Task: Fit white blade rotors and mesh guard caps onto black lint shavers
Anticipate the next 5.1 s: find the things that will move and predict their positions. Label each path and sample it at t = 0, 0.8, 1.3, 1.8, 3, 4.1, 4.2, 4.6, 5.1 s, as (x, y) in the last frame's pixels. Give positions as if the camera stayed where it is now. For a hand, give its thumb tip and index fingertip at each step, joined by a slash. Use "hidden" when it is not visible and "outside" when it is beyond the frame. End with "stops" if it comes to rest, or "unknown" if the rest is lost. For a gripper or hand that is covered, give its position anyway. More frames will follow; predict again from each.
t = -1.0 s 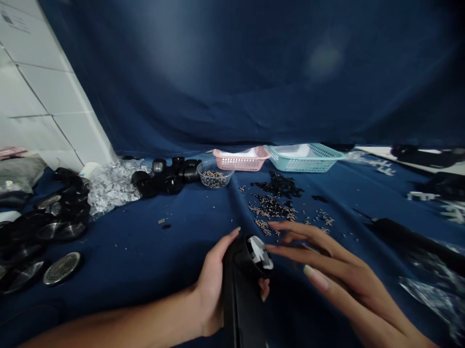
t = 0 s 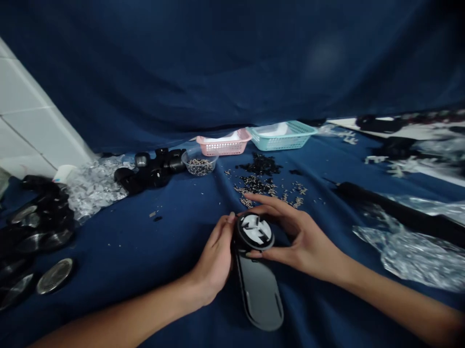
black lint shaver: (257, 271) (261, 279) (260, 288) (269, 292) (245, 282) (215, 273) (215, 269) (225, 273) (223, 274)
white blade rotor: (256, 230) (254, 234) (249, 237) hidden hidden (218, 230) (217, 226) (226, 225) hidden
round mesh guard cap: (55, 276) (40, 295) (114, 244) (273, 232) (261, 235) (261, 205) (267, 204) (266, 216) (242, 235)
left hand: (234, 217)/(238, 213) (50, 261)/(75, 250) (119, 248)/(126, 220) (268, 249)/(266, 220) (268, 273)/(252, 250) (206, 200)/(236, 227) (204, 198)/(234, 229) (213, 216)/(230, 227) (227, 219)/(232, 224)
right hand: (249, 255)/(243, 197) (250, 258)/(248, 219) (249, 270)/(246, 218) (254, 274)/(245, 202) (257, 261)/(240, 233) (263, 211)/(245, 185) (271, 212)/(252, 185) (266, 237)/(249, 195) (247, 265)/(227, 217)

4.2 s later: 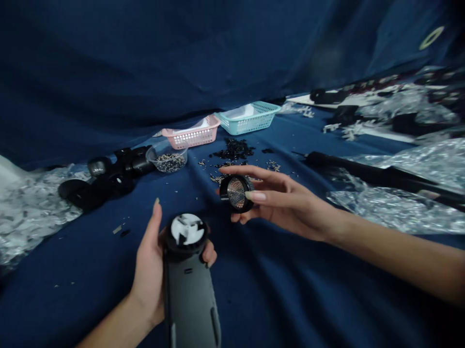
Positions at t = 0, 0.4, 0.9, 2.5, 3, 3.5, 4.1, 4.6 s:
black lint shaver: (190, 288) (207, 283) (200, 292) hidden hidden (191, 320) (185, 316) (178, 298)
white blade rotor: (187, 230) (202, 225) hidden hidden hidden hidden hidden hidden
round mesh guard cap: (236, 192) (236, 210) (215, 239) (224, 257) (215, 249) (214, 256) (202, 244) (213, 253)
left hand: (166, 200)/(208, 228) (186, 218)/(206, 226) (196, 220)/(206, 222) unknown
right hand: (243, 200)/(220, 173) (242, 232)/(217, 185) (226, 273)/(194, 218) (244, 302)/(211, 258) (220, 309)/(200, 243) (226, 307)/(189, 255) (183, 281)/(223, 251) (178, 208)/(228, 289)

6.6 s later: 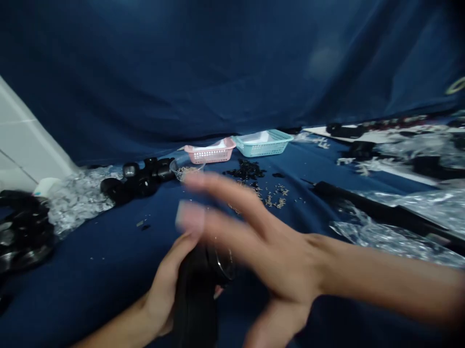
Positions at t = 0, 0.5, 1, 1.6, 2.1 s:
black lint shaver: hidden (210, 311) (197, 297) (195, 292) (207, 278)
right hand: (230, 346)/(178, 229) (194, 282)/(157, 243) (211, 319)/(182, 263) (190, 233)/(201, 236) (193, 218)/(197, 224)

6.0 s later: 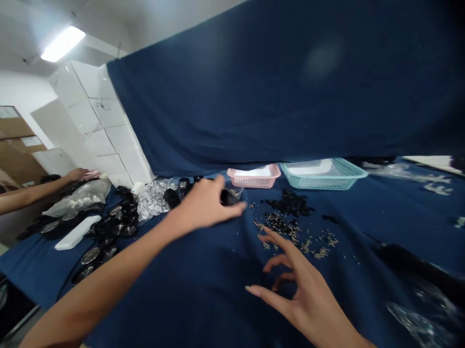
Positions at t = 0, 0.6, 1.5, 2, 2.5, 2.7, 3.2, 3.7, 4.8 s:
small black shaver housing: (171, 197) (171, 197) (175, 200) (173, 198) (188, 186) (214, 216) stops
left hand: (246, 206)/(224, 198) (233, 229)/(224, 232) (182, 203)/(176, 194) (176, 191)/(175, 187) (188, 181)/(191, 180) (214, 209)/(217, 202) (179, 188)/(178, 183) (179, 183)/(178, 179) (243, 247)/(245, 244)
right hand: (253, 281)/(263, 230) (253, 276)/(248, 250) (249, 285)/(244, 249) (250, 290)/(245, 253) (251, 295)/(247, 253) (249, 288)/(243, 249) (250, 288)/(245, 252) (251, 307)/(242, 256) (249, 288)/(261, 242)

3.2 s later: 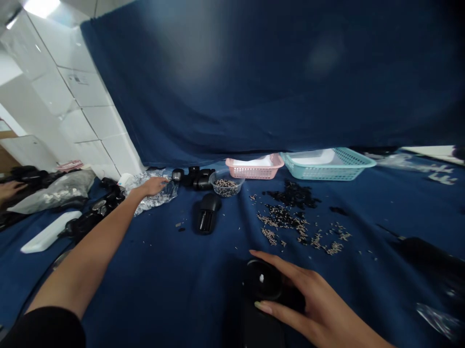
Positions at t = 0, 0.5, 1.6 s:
black lint shaver: (262, 311) (262, 304) (272, 315)
left hand: (173, 179)/(172, 174) (172, 174)/(171, 169) (259, 251)/(258, 245)
right hand: (262, 296)/(252, 251) (265, 321)/(250, 257) (266, 303)/(283, 243)

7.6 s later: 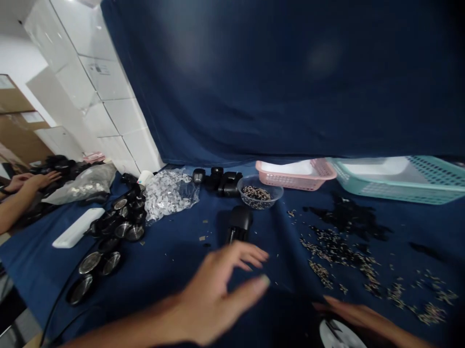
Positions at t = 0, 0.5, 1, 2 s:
white blade rotor: hidden (342, 346) (329, 332) (339, 338)
round mesh guard cap: (121, 204) (172, 214) (280, 235) hidden

